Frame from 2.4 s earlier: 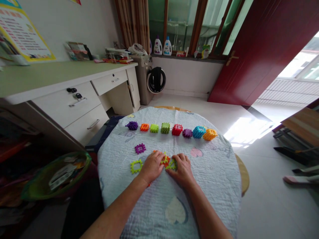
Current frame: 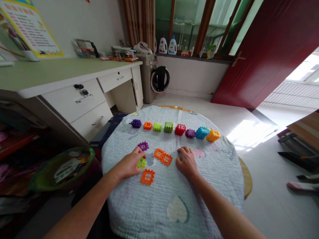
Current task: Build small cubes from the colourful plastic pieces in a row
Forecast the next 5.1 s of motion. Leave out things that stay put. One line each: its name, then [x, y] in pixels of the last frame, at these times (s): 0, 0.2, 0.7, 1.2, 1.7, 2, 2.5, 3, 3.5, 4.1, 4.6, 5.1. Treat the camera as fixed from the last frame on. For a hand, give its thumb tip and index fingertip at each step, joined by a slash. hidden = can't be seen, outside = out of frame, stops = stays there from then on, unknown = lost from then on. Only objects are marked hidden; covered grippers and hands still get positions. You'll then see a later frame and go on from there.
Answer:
lime green plastic tile: [142, 162] [143, 163] [142, 163] [142, 162] [143, 161] [153, 134] [159, 125] [159, 126] [159, 124] [159, 124] hidden hidden
lime green lattice tile: [142, 163] [143, 164] [142, 164] [142, 162] [143, 162] [153, 135] [159, 126] [159, 126] [159, 125] [159, 125] hidden hidden
lime green open square frame: [141, 165] [142, 165] [141, 165] [142, 164] [143, 163] [153, 135] [159, 126] [159, 127] [159, 125] [159, 126] hidden hidden
left hand: [139, 166]/[145, 160] [141, 168]/[148, 159] [139, 168]/[144, 158] [141, 168]/[143, 156] [140, 165]/[144, 156] [152, 139]/[154, 131] [157, 129]/[160, 123] [156, 129]/[160, 124] [160, 129]/[160, 119] [158, 128]/[159, 119] [159, 160]/[165, 150] [163, 160]/[167, 151]
right hand: [179, 157]/[177, 152] [179, 157]/[177, 152] [179, 157]/[177, 152] [179, 157]/[177, 152] [180, 157]/[177, 152] [179, 157]/[177, 152] [180, 157]/[177, 152] [180, 157]/[177, 152] [180, 157]/[177, 152] [180, 157]/[177, 152] [174, 158]/[175, 151] [169, 164]/[172, 157]

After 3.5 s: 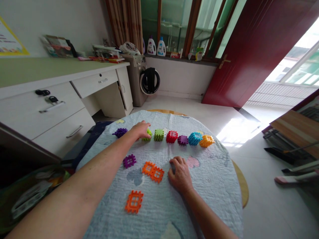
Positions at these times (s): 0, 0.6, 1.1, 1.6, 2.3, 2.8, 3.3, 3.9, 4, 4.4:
orange square frame tile: [149, 169] [149, 169] [149, 169] [153, 170] [155, 170] [157, 169] [154, 170] stops
orange window tile: [157, 174] [157, 174] [157, 174] [161, 173] [163, 170] [171, 165] [166, 170] [163, 180] [164, 179] [156, 168]
left hand: [149, 138]/[150, 126] [147, 137]/[147, 126] [148, 177]/[155, 163] [154, 176]/[158, 164] [155, 174]/[159, 164] [158, 174]/[161, 164] [127, 175]/[132, 169] [125, 168]/[127, 168] stops
right hand: [172, 170]/[169, 164] [172, 170]/[169, 164] [166, 173]/[166, 163] [160, 180]/[163, 171] [163, 176]/[163, 167] [169, 169]/[168, 161] [168, 173]/[166, 166] [163, 187]/[162, 177] [164, 184]/[162, 175] [156, 175]/[151, 163]

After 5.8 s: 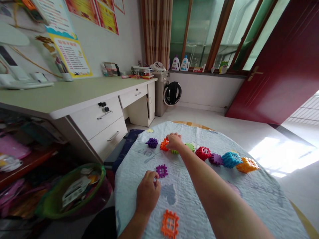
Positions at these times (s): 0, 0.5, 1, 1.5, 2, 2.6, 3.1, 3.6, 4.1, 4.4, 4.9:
orange window tile: [170, 224] [170, 224] [170, 223] [180, 202] [184, 196] [185, 200] [165, 144] [166, 143] hidden hidden hidden
purple window tile: [161, 171] [161, 171] [161, 171] [161, 171] [161, 171] [161, 171] [161, 171] [161, 171] [162, 170] [171, 177] [188, 188]
left hand: [155, 181]/[158, 179] [155, 181]/[158, 180] [154, 181]/[159, 180] [155, 181]/[158, 181] [158, 182]/[161, 179] [186, 208]/[189, 203] [166, 151]/[168, 144] [164, 146]/[170, 140] [164, 175]/[165, 167] [173, 184]/[176, 172] [175, 177]/[178, 171]
right hand: [168, 146]/[167, 141] [166, 148]/[167, 138] [169, 238]/[169, 205] [182, 207]/[180, 212] [197, 190]/[197, 179] [197, 189]/[196, 182] [197, 189]/[196, 181] [198, 189]/[196, 181] [197, 189]/[196, 181] [198, 189]/[196, 181] [204, 188]/[199, 183]

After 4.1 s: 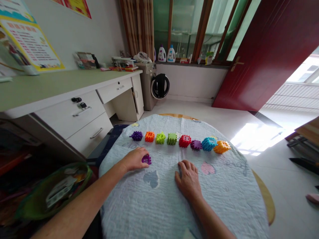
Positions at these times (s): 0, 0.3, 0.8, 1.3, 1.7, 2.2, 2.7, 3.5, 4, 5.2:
purple window tile: [147, 159] [155, 164] [170, 172] [170, 172] [182, 171] [200, 144] [197, 142] [196, 141] hidden hidden
left hand: [147, 163]/[149, 156] [155, 171]/[159, 160] [158, 164]/[160, 159] [155, 167]/[158, 162] [155, 166]/[157, 162] [155, 166]/[157, 162] [154, 166]/[157, 162] [154, 166]/[157, 162] [154, 166]/[157, 162] [152, 166]/[155, 164]
right hand: [178, 172]/[177, 165] [178, 171]/[178, 166] [183, 170]/[180, 166] [170, 180]/[171, 167] [184, 179]/[181, 167] [202, 149]/[200, 141] [200, 147]/[199, 141] [195, 153]/[195, 151] [195, 173]/[196, 164] [195, 173]/[195, 166]

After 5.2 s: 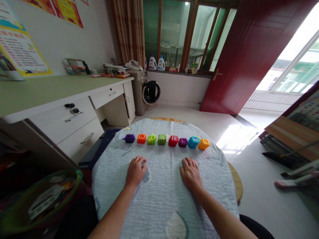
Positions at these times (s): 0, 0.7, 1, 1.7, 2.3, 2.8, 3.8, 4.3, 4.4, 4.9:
stack of dark purple tiles: [130, 138] [130, 138] [130, 138] [130, 138] [130, 138] [130, 138] [141, 144] [163, 161] [168, 162] [168, 162]
left hand: [144, 165]/[147, 162] [144, 165]/[147, 163] [144, 164]/[147, 163] [144, 164]/[147, 163] [144, 165]/[147, 163] [135, 147]/[135, 142] [139, 150]/[140, 142] [160, 156]/[158, 148] [156, 154]/[154, 144] [143, 146]/[146, 138]
right hand: [182, 167]/[182, 162] [182, 168]/[182, 161] [182, 168]/[182, 161] [182, 177]/[180, 165] [186, 186]/[180, 172] [187, 184]/[181, 173] [186, 181]/[180, 173] [175, 183]/[172, 163] [175, 184]/[170, 165] [178, 183]/[171, 171]

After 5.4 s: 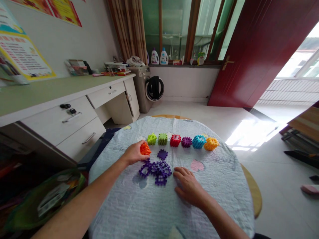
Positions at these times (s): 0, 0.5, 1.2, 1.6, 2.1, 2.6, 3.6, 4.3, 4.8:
stack of orange tiles: [145, 149] [164, 166] [168, 168] [168, 168] [168, 168] [174, 174] [167, 173] [163, 171] [166, 172]
stack of lime green tiles: [152, 139] [152, 139] [153, 146] [161, 160] [159, 164] [153, 168] [150, 171] [147, 175] [155, 177]
stack of olive green tiles: [163, 139] [163, 139] [163, 139] [163, 139] [163, 139] [163, 139] [164, 145] [156, 165] [160, 166]
left hand: [149, 157]/[148, 147] [156, 165]/[157, 144] [157, 154]/[155, 144] [164, 159]/[163, 148] [155, 158]/[154, 154] [171, 177]/[174, 161] [162, 151]/[165, 139] [152, 153]/[151, 152] [155, 186]/[155, 159]
right hand: [179, 190]/[171, 176] [178, 193]/[169, 171] [177, 192]/[169, 177] [175, 189]/[168, 176] [177, 187]/[171, 173] [180, 185]/[175, 165] [184, 181]/[179, 172] [173, 190]/[171, 162] [176, 185]/[173, 159]

